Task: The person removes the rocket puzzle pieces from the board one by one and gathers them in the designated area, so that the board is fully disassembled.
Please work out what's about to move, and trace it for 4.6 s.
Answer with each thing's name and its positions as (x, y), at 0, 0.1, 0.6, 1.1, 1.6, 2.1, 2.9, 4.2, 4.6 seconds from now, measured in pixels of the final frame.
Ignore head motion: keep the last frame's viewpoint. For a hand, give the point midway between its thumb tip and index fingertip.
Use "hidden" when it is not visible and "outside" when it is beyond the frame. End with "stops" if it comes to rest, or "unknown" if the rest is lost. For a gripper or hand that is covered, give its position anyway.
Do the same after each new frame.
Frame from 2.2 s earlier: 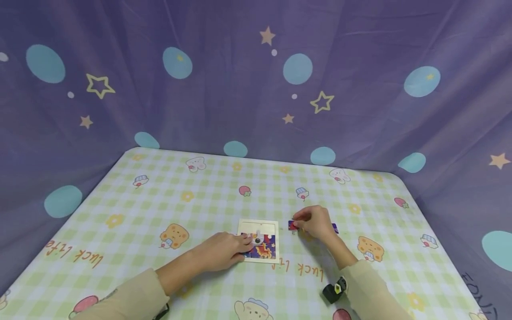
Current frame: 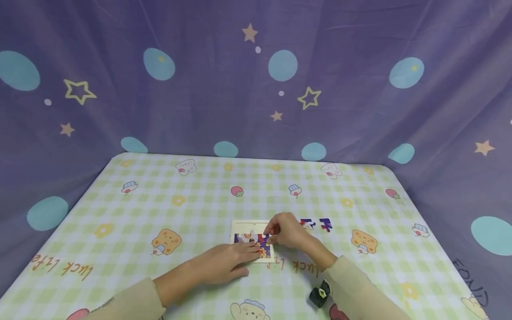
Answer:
red and purple puzzle piece: (264, 239) (264, 239) (263, 239) (262, 239) (259, 239) (262, 236) (288, 238) (329, 241) (328, 241)
right hand: (261, 238) (261, 239) (261, 237) (260, 236) (255, 237) (258, 233) (284, 232) (327, 236) (327, 237)

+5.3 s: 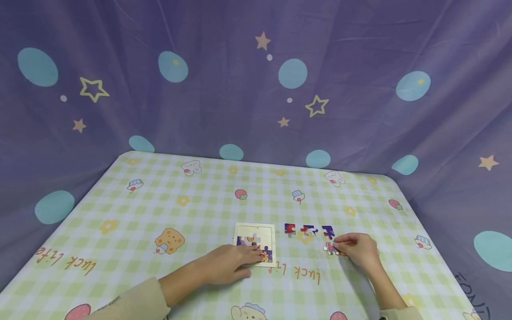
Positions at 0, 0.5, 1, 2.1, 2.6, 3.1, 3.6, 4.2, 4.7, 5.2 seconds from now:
right hand: (329, 244) (329, 245) (329, 241) (255, 241) (255, 242) (254, 242) (252, 241) (251, 239) stops

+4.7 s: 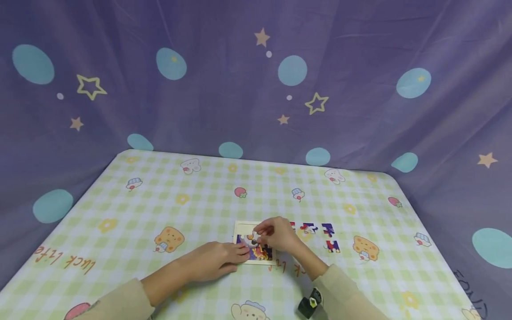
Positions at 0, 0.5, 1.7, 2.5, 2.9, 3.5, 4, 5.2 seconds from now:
white rocket window puzzle piece: (254, 240) (253, 240) (262, 242) (288, 243) (301, 245) (311, 244) (312, 245) hidden
right hand: (251, 237) (250, 236) (259, 233) (284, 235) (297, 239) (306, 239) (306, 238) (262, 239)

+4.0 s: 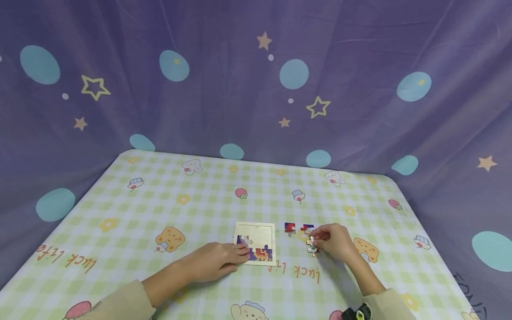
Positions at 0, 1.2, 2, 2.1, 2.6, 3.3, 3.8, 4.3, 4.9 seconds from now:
purple and white puzzle piece: (242, 239) (242, 239) (242, 239) (242, 239) (244, 240) (244, 240) (243, 239) (244, 238) (255, 240)
right hand: (306, 240) (263, 240) (244, 243) (244, 243) (244, 243) (243, 239) (239, 236) (240, 235) (251, 237)

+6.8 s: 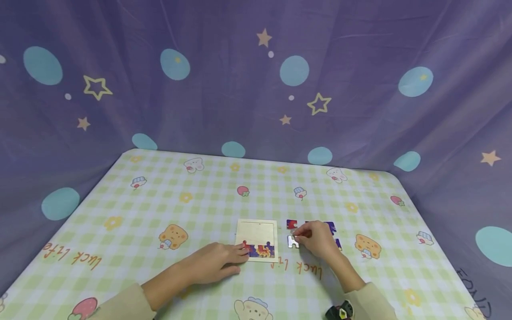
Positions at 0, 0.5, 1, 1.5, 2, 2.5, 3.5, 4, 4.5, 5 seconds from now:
purple and orange flame puzzle piece: (268, 252) (268, 252) (268, 252) (268, 252) (268, 252) (268, 252) (267, 252) (267, 252) (277, 246) (298, 244)
right hand: (289, 238) (280, 235) (263, 244) (262, 246) (263, 246) (262, 246) (262, 244) (260, 245) (272, 238) (292, 235)

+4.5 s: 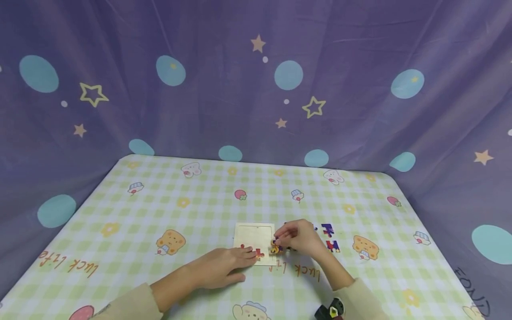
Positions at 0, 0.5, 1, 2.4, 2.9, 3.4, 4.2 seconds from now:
purple and orange flame puzzle piece: (275, 249) (295, 246) (313, 250) (338, 263) stops
right hand: (270, 241) (290, 237) (306, 241) (330, 256) (330, 248) (293, 238) (253, 254)

